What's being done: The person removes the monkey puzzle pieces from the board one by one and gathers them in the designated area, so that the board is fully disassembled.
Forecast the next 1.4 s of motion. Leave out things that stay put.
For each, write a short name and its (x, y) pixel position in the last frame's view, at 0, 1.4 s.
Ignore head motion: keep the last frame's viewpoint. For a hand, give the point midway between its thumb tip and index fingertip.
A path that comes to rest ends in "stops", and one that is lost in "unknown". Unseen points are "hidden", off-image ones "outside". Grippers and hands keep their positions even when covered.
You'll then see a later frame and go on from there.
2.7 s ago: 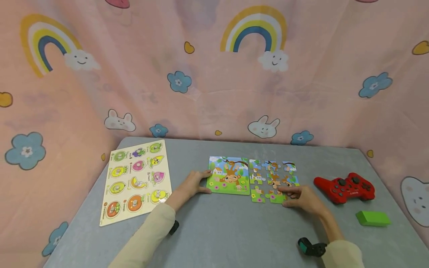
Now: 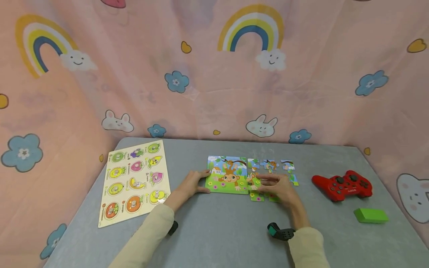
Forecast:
green jigsaw corner piece with flowers: (255, 183) (295, 197)
right hand: (263, 182) (302, 195)

